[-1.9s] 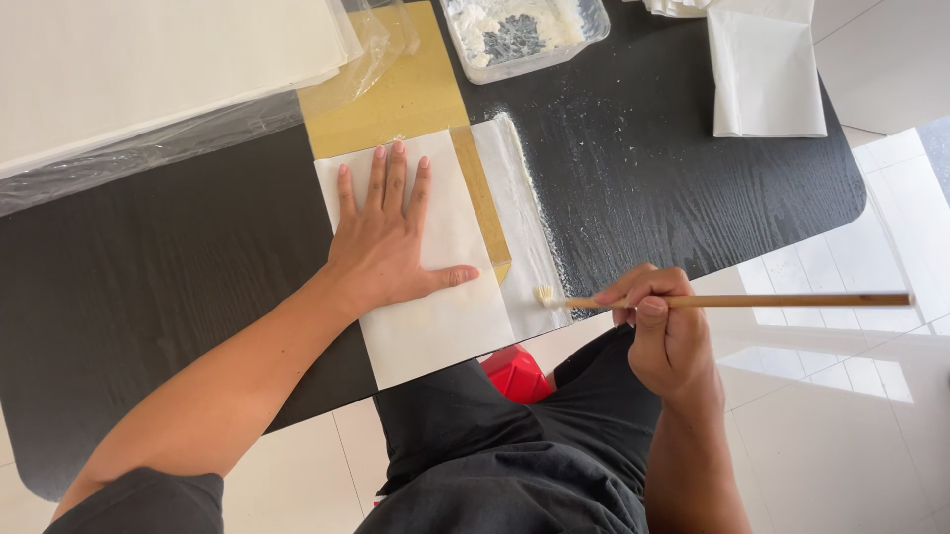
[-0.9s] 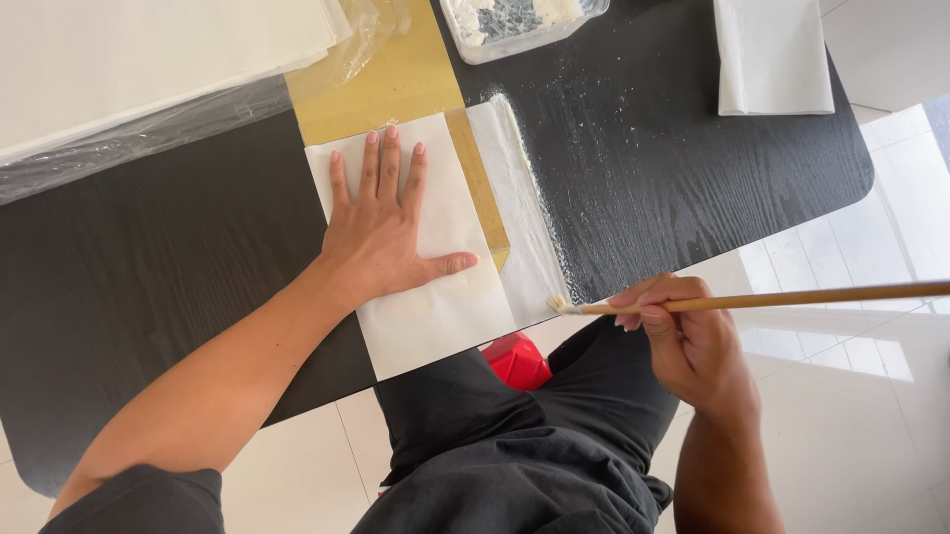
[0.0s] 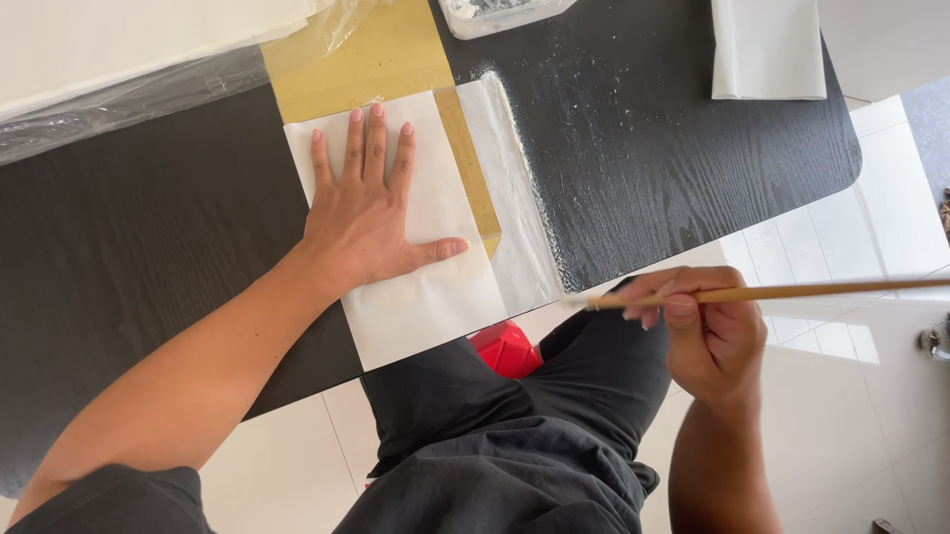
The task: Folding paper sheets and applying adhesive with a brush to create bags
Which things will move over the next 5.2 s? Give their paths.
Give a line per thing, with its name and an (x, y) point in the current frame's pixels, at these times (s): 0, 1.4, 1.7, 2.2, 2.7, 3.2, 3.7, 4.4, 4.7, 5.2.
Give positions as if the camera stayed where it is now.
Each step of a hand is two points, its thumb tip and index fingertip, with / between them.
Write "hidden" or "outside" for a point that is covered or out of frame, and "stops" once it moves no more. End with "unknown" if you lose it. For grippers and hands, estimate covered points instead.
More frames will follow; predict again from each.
wooden glue brush: (772, 292) (633, 98) (629, 87) (657, 91) (667, 161) (747, 203) (683, 248) (777, 246) (784, 265) (680, 143)
right hand: (677, 296)/(670, 295) (598, 82)/(554, 101) (589, 80)/(556, 116) (595, 98)/(574, 159) (623, 170)/(595, 229) (657, 219)/(629, 235) (619, 224)/(581, 241) (682, 265)/(649, 248) (713, 245)/(683, 228) (670, 157)/(582, 140)

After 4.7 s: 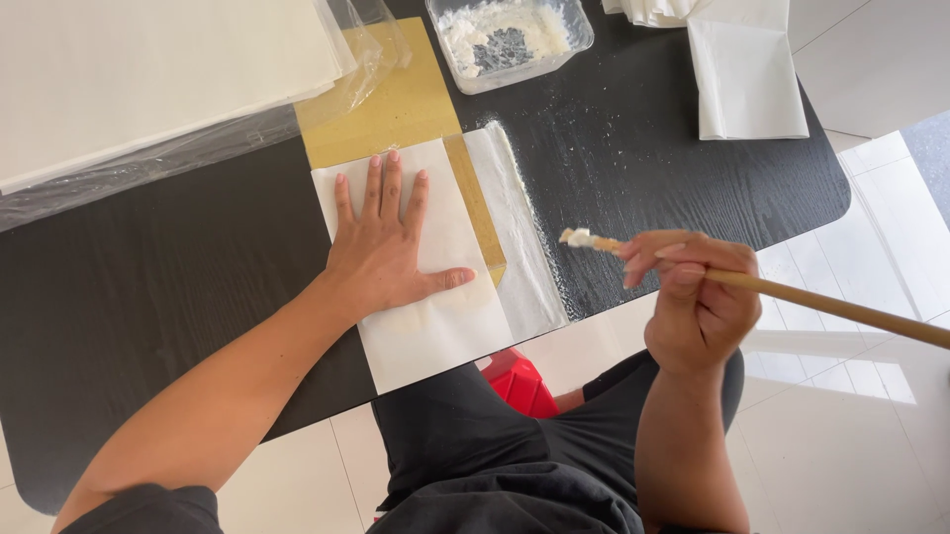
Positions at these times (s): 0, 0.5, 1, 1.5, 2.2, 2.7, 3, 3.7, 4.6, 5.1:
wooden glue brush: (764, 286) (655, 180) (634, 156) (662, 211) (704, 228) (622, 154) (633, 177) (694, 225) outside (607, 69)
right hand: (698, 269)/(672, 255) (655, 193)/(577, 180) (642, 176)/(578, 190) (660, 229)/(600, 259) (693, 233)/(629, 227) (626, 162)/(575, 174) (630, 177)/(580, 194) (655, 233)/(614, 272) outside (583, 184)/(583, 224)

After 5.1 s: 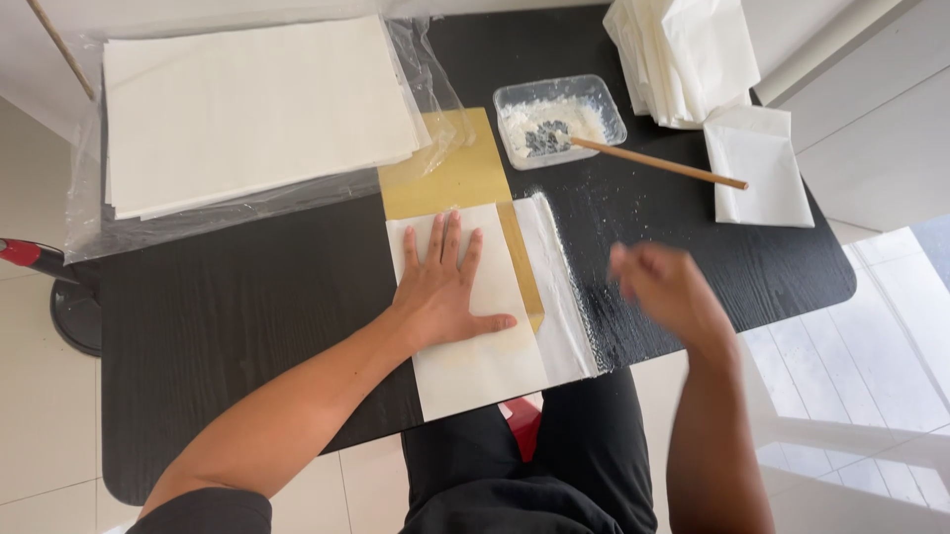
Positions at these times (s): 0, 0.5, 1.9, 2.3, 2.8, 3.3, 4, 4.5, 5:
white paper sheet: (487, 306) (487, 309) (485, 307) (487, 310) (491, 309) (488, 320) stops
yellow cardboard template: (444, 174) (444, 174) (444, 174) (444, 175) (446, 175) (449, 185) (447, 191) stops
left hand: (516, 324)/(476, 235) (517, 341)/(477, 229) (518, 348)/(476, 240) (521, 345)/(476, 239) (524, 344)/(479, 238) (524, 361)/(480, 252) (493, 336)/(436, 270) unknown
right hand: (619, 249)/(617, 283) (577, 396)/(561, 391) (572, 367)/(569, 360) (552, 353)/(581, 306) (559, 357)/(584, 300) (553, 366)/(572, 311) (551, 339)/(587, 287) (550, 332)/(573, 272) (571, 282)/(547, 284)

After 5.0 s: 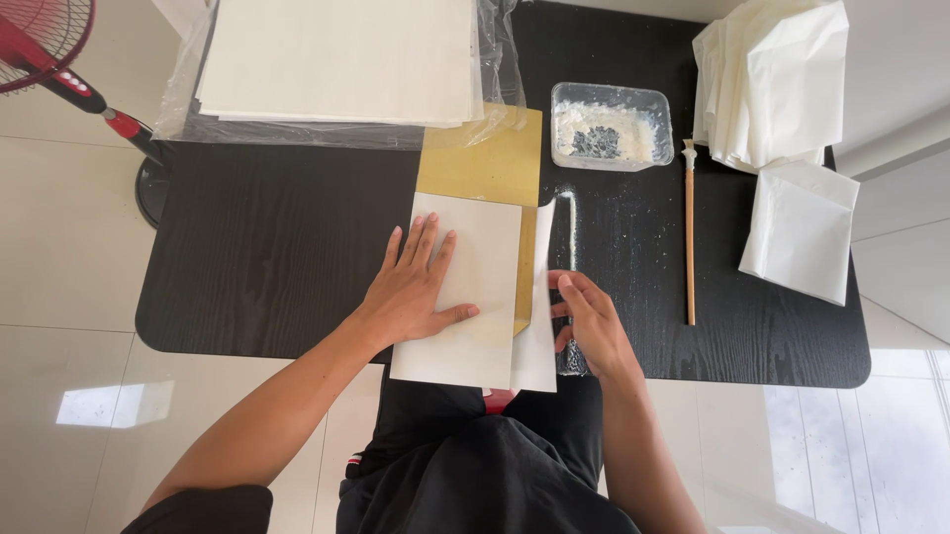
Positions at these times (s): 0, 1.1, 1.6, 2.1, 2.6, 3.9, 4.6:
left hand: (482, 310)/(452, 238) (497, 292)/(492, 239) (523, 279)/(513, 230) (524, 284)/(511, 230) (495, 332)/(505, 291) (478, 363)/(460, 297) (473, 384)/(459, 320)
right hand: (565, 278)/(545, 274) (522, 292)/(528, 284) (514, 312)/(527, 287) (498, 328)/(523, 280) (526, 295)/(528, 249) (511, 406)/(517, 304) (673, 248)/(706, 232)

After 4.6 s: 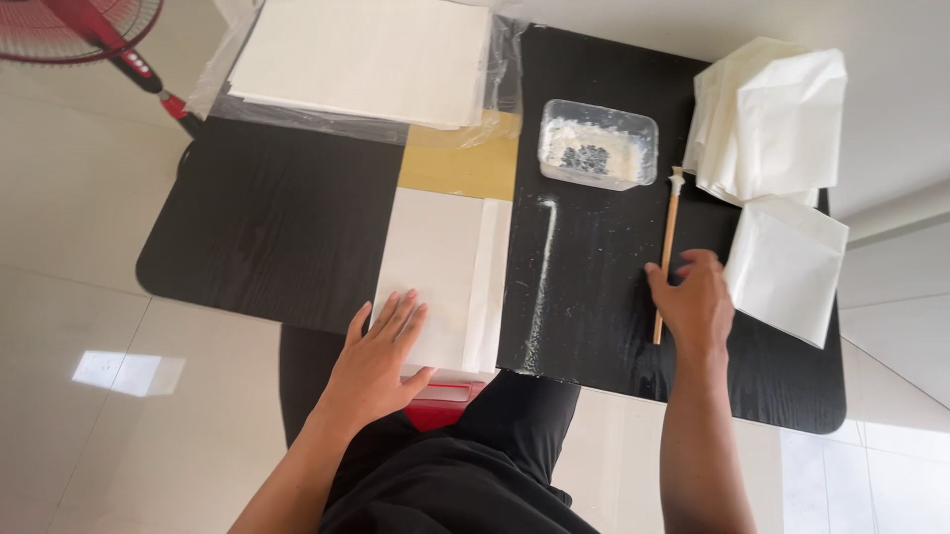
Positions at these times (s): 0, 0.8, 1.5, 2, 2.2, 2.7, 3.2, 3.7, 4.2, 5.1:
wooden glue brush: (667, 255) (641, 243) (654, 144) (629, 171) (601, 183) (611, 178) (623, 181) stops
left hand: (429, 373)/(424, 310) (420, 370)/(412, 313) (414, 361)/(415, 308) (411, 364)/(415, 307) (412, 362)/(416, 305) (411, 362)/(415, 305) (416, 352)/(420, 293) (420, 349)/(419, 304) (430, 355)/(420, 298) (436, 289)/(433, 268)
right hand: (647, 272)/(682, 260) (651, 248)/(641, 224) (649, 156)/(637, 143) (623, 172)/(610, 168) (599, 186)/(590, 175) (606, 180)/(614, 162) (440, 371)/(462, 316) (476, 346)/(465, 312) (477, 333)/(472, 300) (470, 317)/(492, 285)

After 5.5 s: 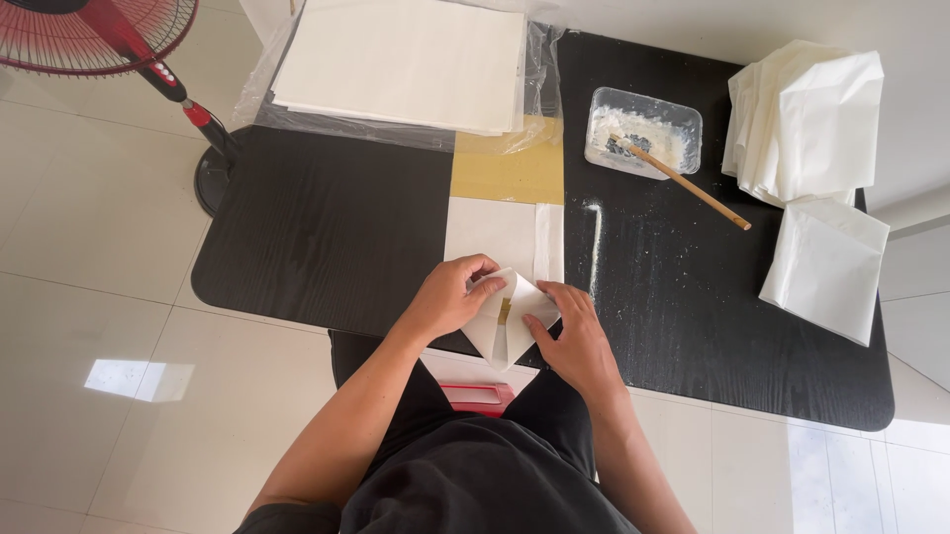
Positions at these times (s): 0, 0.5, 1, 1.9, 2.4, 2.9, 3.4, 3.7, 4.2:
left hand: (502, 283)/(501, 278) (496, 290)/(498, 271) (504, 264)/(503, 237) (496, 296)/(498, 266) (499, 290)/(504, 253) (491, 299)/(494, 266) (503, 338)/(492, 277) (510, 347)/(494, 257) (501, 251)/(502, 240)
right hand: (525, 319)/(541, 285) (522, 314)/(525, 273) (521, 314)/(540, 268) (513, 307)/(521, 268) (516, 293)/(519, 263) (521, 280)/(508, 249) (517, 333)/(522, 293) (515, 344)/(526, 291) (514, 344)/(525, 290)

